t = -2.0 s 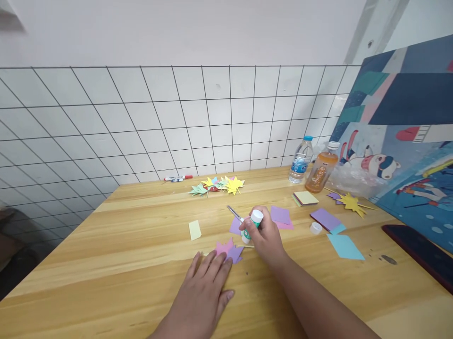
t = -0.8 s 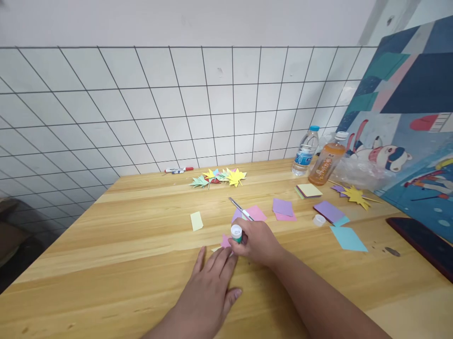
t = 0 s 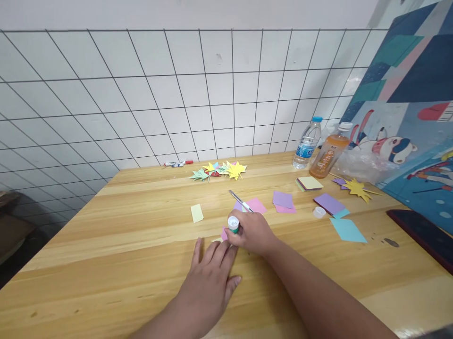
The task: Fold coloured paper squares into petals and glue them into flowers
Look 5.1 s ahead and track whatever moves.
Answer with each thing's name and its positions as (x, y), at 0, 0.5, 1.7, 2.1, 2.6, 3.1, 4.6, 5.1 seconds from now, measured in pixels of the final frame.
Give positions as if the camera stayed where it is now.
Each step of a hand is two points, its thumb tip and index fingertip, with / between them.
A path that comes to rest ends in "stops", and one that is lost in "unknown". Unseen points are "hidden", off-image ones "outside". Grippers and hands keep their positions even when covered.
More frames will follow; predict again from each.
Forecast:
green and white glue stick: (234, 226) (243, 217) (231, 224) (231, 221) (243, 212) (233, 228) (234, 227) (237, 220)
pink, purple and yellow paper flower: (225, 238) (232, 240) (224, 240) (225, 240) (234, 251) (233, 249) (237, 253) (237, 250)
left hand: (237, 274)/(242, 247) (234, 270)/(241, 249) (246, 281)/(239, 245) (245, 279)/(238, 245) (237, 269)/(234, 254) (244, 288)/(242, 255) (246, 286)/(245, 259) (244, 290)/(246, 258)
right hand: (228, 231)/(233, 226) (235, 218)/(238, 215) (225, 231)/(229, 225) (224, 229)/(229, 223) (238, 213)/(241, 211) (228, 234)/(232, 230) (228, 233)/(232, 228) (230, 224)/(234, 220)

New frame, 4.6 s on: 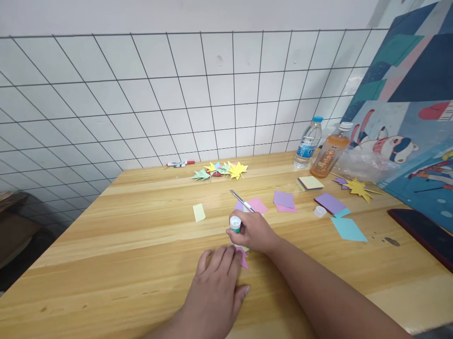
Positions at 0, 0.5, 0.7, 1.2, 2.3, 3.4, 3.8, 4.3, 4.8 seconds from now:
green and white glue stick: (236, 226) (239, 219) (259, 192) (276, 185) (271, 192) stops
pink, purple and yellow paper flower: (239, 251) (239, 249) (232, 236) (223, 229) (223, 245) (227, 247) (228, 248) (225, 250) (224, 250)
thin wooden stick: hidden hidden (254, 232) (254, 232) (251, 232) (231, 247) (230, 250) (237, 262) (244, 268)
left hand: (248, 284)/(247, 257) (246, 287)/(248, 256) (236, 266)/(240, 242) (196, 244)/(220, 221) (202, 225)/(208, 223) (221, 243)/(227, 244) (228, 250)/(232, 251) (219, 241)/(226, 241) (198, 225)/(201, 224)
right hand: (230, 232)/(233, 227) (231, 223)/(235, 219) (255, 195)/(263, 192) (274, 187)/(275, 179) (258, 231)/(255, 229) (240, 240)/(235, 243) (241, 240)/(236, 245) (239, 235)/(234, 238) (240, 224)/(232, 224)

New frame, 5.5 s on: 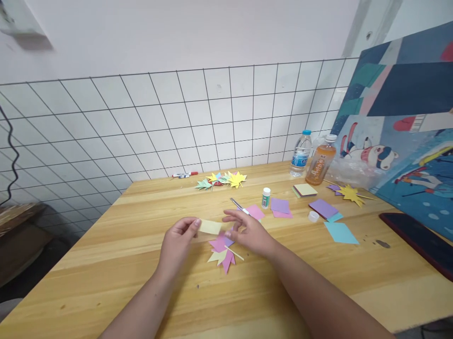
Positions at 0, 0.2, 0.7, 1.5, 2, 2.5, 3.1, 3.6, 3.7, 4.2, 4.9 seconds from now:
pale yellow paper strip: (210, 227) (217, 233) (231, 225) (231, 245) (237, 243) (233, 248) (229, 248) (228, 249) (230, 248) (233, 245) (232, 245)
left hand: (201, 220)/(200, 222) (208, 225)/(208, 226) (221, 253)/(217, 239) (218, 240)/(218, 242) (216, 246)/(223, 235) (221, 250)/(226, 244) (227, 246)/(226, 246) (225, 251)/(231, 246) (225, 252)/(234, 251) (229, 265)/(239, 250) (235, 289)/(236, 248)
right hand: (227, 232)/(225, 215) (221, 230)/(222, 227) (238, 220)/(236, 215) (235, 228)/(231, 234) (238, 230)/(236, 229) (234, 232)/(232, 235) (238, 236)/(235, 237) (238, 236)/(236, 238) (238, 236)/(236, 238) (234, 240)/(241, 229) (233, 236)/(240, 228)

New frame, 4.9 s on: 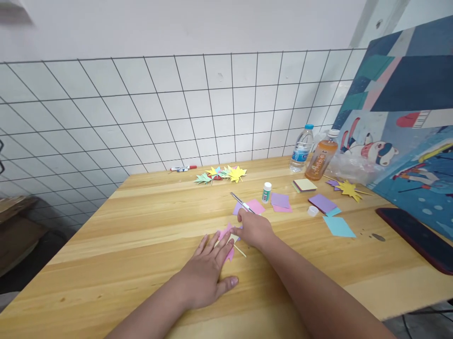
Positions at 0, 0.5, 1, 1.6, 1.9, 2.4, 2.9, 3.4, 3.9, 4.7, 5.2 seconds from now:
pink, purple and yellow paper flower: (227, 240) (220, 227) (221, 219) (232, 193) (219, 201) (209, 212) (212, 224) (215, 224) stops
thin wooden stick: (239, 250) (229, 228) (231, 221) (237, 202) (222, 213) (222, 220) (225, 224) (223, 230) (223, 228) hidden hidden
pale yellow paper strip: (233, 238) (221, 221) (221, 217) hidden hidden hidden hidden hidden hidden hidden hidden
left hand: (237, 280)/(236, 241) (228, 249)/(223, 223) (203, 220)/(200, 204) (212, 220)/(214, 219) (225, 225)/(226, 221) (186, 212)/(195, 204) (190, 214)/(189, 210) (198, 237)/(212, 219) (205, 235)/(213, 221) (210, 235)/(217, 219) (210, 236)/(220, 223)
right hand: (233, 230)/(240, 222) (230, 233)/(231, 225) (236, 220)/(235, 224) (237, 205)/(235, 207) (224, 214)/(221, 217) (224, 221)/(222, 221) (232, 224)/(229, 227) (233, 232)/(230, 235) (231, 229)/(231, 232) (230, 228)/(229, 229) (227, 229)/(227, 229)

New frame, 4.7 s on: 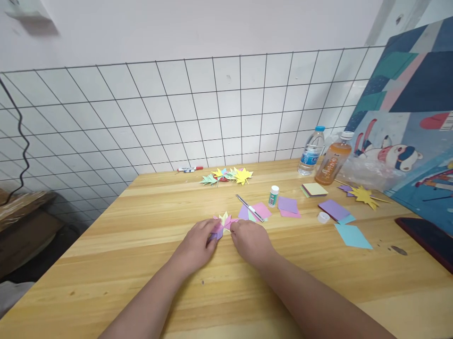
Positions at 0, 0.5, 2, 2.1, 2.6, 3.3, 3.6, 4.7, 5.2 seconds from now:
pink, purple and yellow paper flower: (224, 226) (223, 225) (220, 222) (220, 222) (222, 225) (220, 224) (215, 222) (213, 211) (216, 210)
left hand: (215, 237)/(222, 221) (214, 238)/(225, 226) (219, 233)/(220, 219) (220, 235)/(221, 220) (219, 241)/(222, 223) (217, 235)/(223, 223) (188, 211)/(189, 199) (220, 223)/(222, 219) (220, 223)/(222, 219)
right hand: (235, 231)/(234, 233) (232, 232)/(231, 232) (231, 228)/(232, 232) (232, 229)/(232, 232) (230, 231)/(229, 233) (231, 232)/(229, 230) (230, 226)/(231, 227) (220, 226)/(221, 230) (232, 218)/(232, 209)

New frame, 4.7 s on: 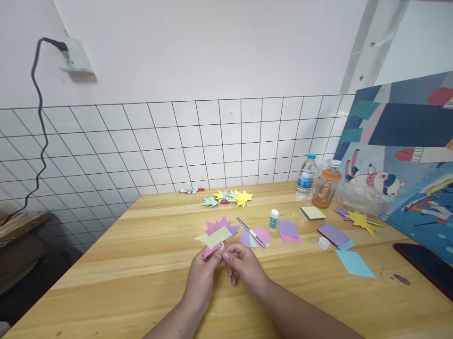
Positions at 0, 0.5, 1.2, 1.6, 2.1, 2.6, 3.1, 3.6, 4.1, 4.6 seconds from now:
pink, purple and yellow paper flower: (217, 235) (219, 235) (238, 241) (235, 242) (235, 240) (227, 235) (212, 232) (215, 230) (215, 230) (210, 231)
thin wooden stick: (223, 246) (221, 249) (237, 257) (234, 256) (233, 254) (224, 246) (216, 244) (216, 241) (217, 241) (212, 242)
pale yellow paper strip: (218, 236) (218, 236) (237, 241) (233, 243) (233, 240) (226, 233) hidden hidden hidden hidden
left hand: (224, 248)/(226, 244) (224, 249)/(225, 243) (238, 263)/(237, 260) (237, 259)/(235, 256) (237, 259)/(235, 257) (226, 250)/(228, 246) (218, 246)/(220, 246) (219, 245)/(220, 242) (220, 245)/(220, 242) (215, 244)/(216, 244)
right hand: (224, 251)/(224, 255) (236, 243)/(235, 234) (238, 241)/(242, 230) (235, 244)/(239, 232) (235, 242)/(241, 224) (260, 224)/(257, 216) (255, 226)/(252, 221) (237, 248)/(234, 250) (234, 259)/(231, 261) (235, 263)/(231, 268)

